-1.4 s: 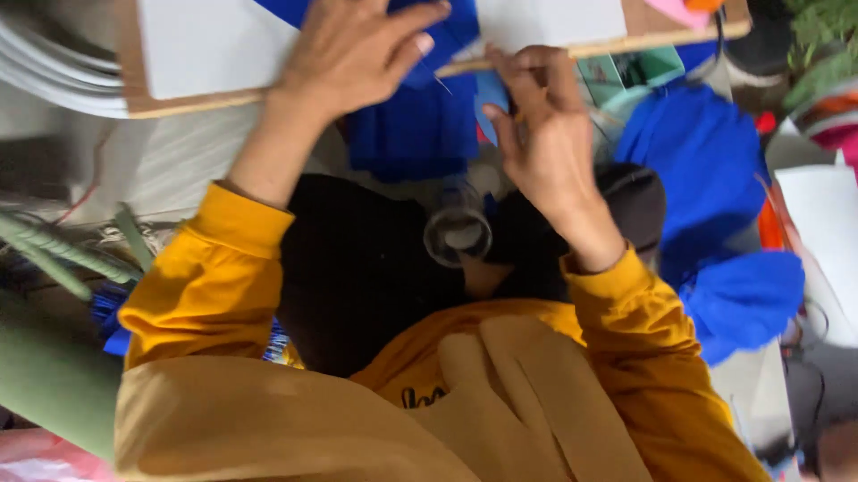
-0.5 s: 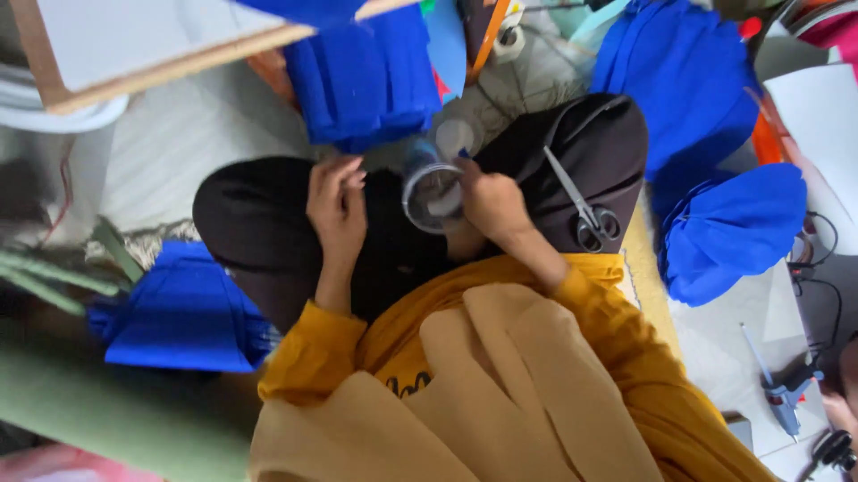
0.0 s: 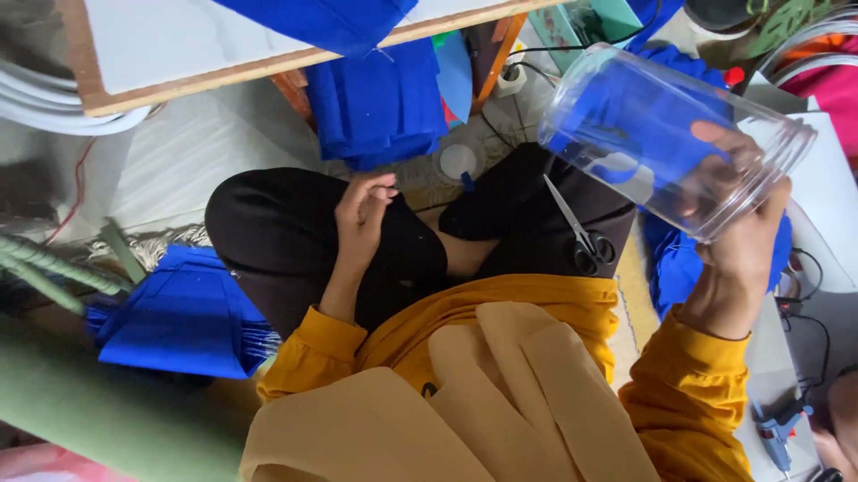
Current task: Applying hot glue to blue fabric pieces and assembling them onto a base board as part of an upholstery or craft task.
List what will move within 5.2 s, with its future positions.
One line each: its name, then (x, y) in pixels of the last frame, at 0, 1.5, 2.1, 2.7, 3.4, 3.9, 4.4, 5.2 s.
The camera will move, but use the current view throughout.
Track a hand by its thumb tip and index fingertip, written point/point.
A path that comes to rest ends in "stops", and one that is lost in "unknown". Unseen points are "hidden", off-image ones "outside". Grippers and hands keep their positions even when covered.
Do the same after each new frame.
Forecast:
clear plastic jar: (670, 141) (458, 191) (466, 185) (430, 171) (440, 201) (471, 181) (419, 160) (398, 169)
blue fabric scrap strips: hidden (835, 163) outside (855, 301) (740, 335) stops
left hand: (388, 192)/(394, 177) (397, 175)/(414, 143) (398, 174)/(418, 142) (352, 171)/(377, 137) (357, 179)/(386, 136) (388, 166)/(427, 151) (341, 166)/(386, 142) (320, 182)/(353, 154)
right hand: (708, 168)/(707, 139) outside outside outside unknown

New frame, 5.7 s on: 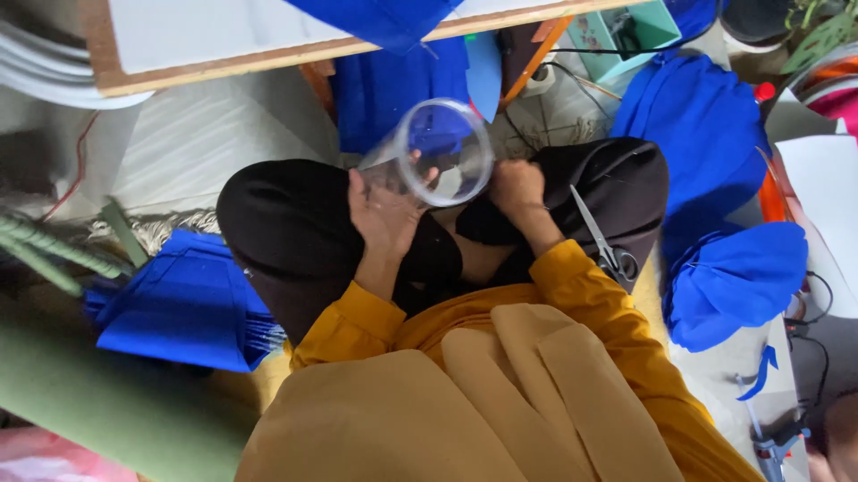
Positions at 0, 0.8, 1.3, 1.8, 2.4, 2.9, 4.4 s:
clear plastic jar: (429, 155) (452, 180) (442, 174) (424, 203) (470, 215) (471, 197) (505, 213)
round plastic jar lid: hidden hidden (520, 160) (508, 178) (477, 159) (541, 176) (573, 219)
left hand: (349, 171)/(389, 150) (365, 167)/(400, 160) (353, 174)/(388, 159) (377, 184)/(441, 162) (395, 179)/(428, 180) (396, 175)/(428, 170) (460, 229)/(435, 156)
right hand: (501, 181)/(505, 179) (457, 159)/(470, 131) (489, 182)/(508, 133) (537, 132)/(503, 153) (466, 218)/(473, 128) (517, 246)/(533, 128) (568, 211)/(571, 166)

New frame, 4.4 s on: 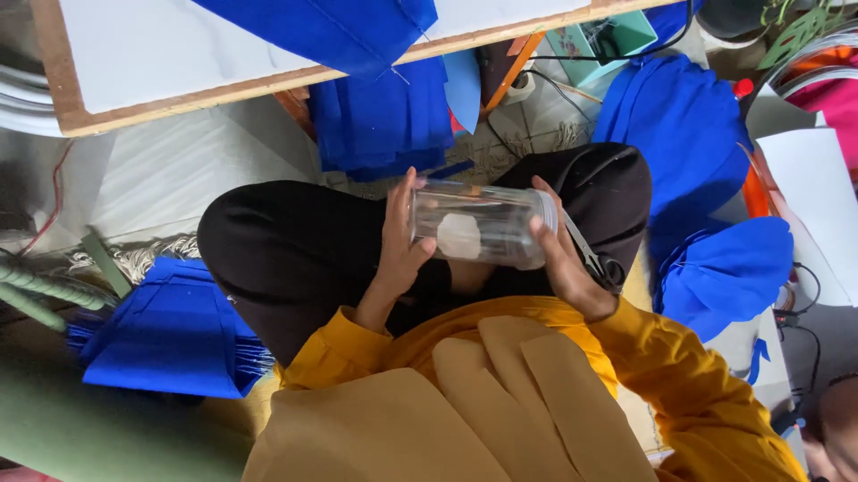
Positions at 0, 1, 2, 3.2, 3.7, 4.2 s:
stack of folded blue fabric pieces: (382, 118) (382, 118) (382, 118) (382, 118) (391, 119) (400, 120)
left hand: (434, 241)/(409, 169) (430, 200)/(437, 181) (371, 184)/(372, 177) unknown
right hand: (541, 219)/(544, 174) outside unknown

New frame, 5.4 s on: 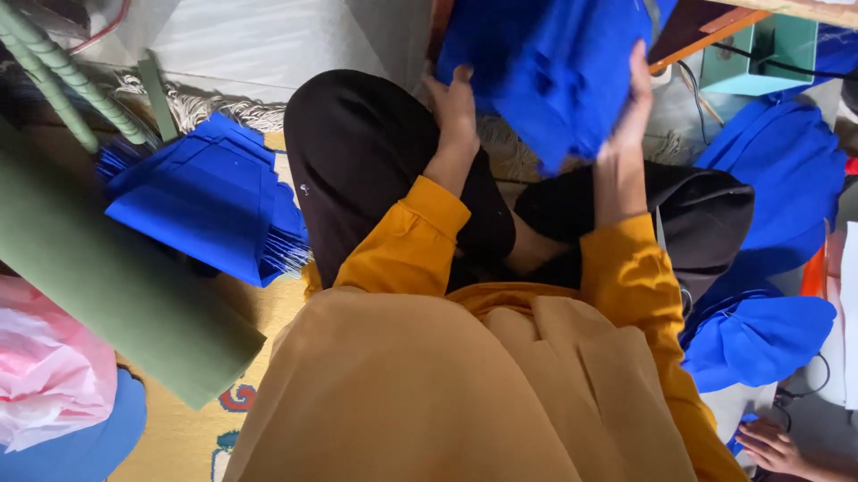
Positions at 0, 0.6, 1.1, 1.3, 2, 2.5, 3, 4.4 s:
stack of folded blue fabric pieces: (563, 74) (585, 66) (613, 55) (617, 57) (526, 20) (495, 23) (494, 31) (555, 31)
left hand: (467, 70)/(424, 64) (540, 99)/(545, 66) (599, 149)/(615, 87) (601, 150)/(612, 83) (444, 54)/(482, 26) (468, 54)/(484, 53) (465, 64)/(480, 62) (588, 136)/(611, 144)
right hand: (638, 48)/(616, 29) (667, 18)/outside (693, 50)/(651, 25) (674, 79)/(646, 51) (555, 36)/outside (490, 102)/(521, 65) (607, 38)/(624, 7) (729, 248)/(738, 212)

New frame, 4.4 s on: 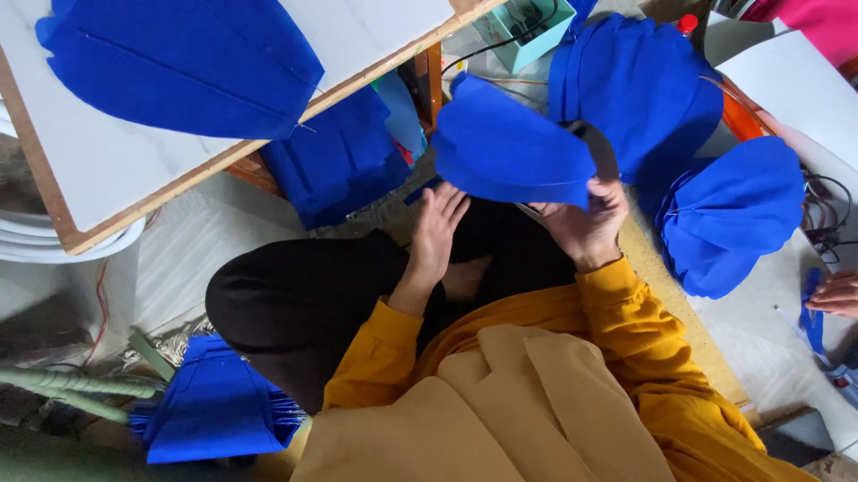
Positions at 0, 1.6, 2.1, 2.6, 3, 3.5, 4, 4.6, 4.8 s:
rounded blue fabric piece: (512, 147) outside hidden hidden hidden hidden hidden hidden hidden
large scalloped blue fabric petal: (181, 60) (181, 60) (181, 60) (181, 60) (181, 60) (181, 60) (181, 60) (212, 64) (202, 68)
left hand: (423, 191)/(453, 177) (434, 186)/(442, 179) (422, 189)/(430, 181) (365, 175)/(375, 174) (416, 208)/(406, 214) (418, 209)/(409, 208) (276, 168)/(257, 135) (289, 124)/(242, 77) (221, 102)/(163, 72)
right hand: (589, 188)/(572, 158) outside unknown

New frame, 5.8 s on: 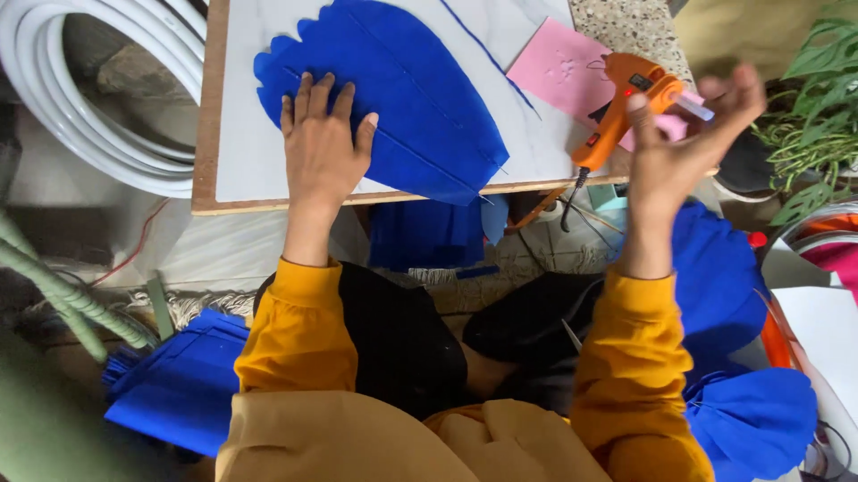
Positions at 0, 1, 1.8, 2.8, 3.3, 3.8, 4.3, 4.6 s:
large scalloped blue fabric petal: (389, 96) (407, 123) (407, 123) (402, 121) (403, 136) (396, 134) stops
orange hot glue gun: (633, 96) (748, 25) (691, 61) (779, 96) (381, 3) (359, 21) stops
thin blue-wrapped wire: (483, 51) (483, 51) (534, 31) (427, 122) stops
left hand: (372, 114)/(347, 89) (446, 55)/(459, 42) outside/(517, 5) (389, 113)/(377, 76) (385, 132)/(367, 95) stops
right hand: (629, 93)/(735, 65) (717, 65)/(734, 48) (665, 91)/(676, 73) (771, 43)/(739, 7) (393, 35)/(402, 44) (377, 48)/(386, 46) (382, 47)/(397, 42) (380, 45)/(400, 42)

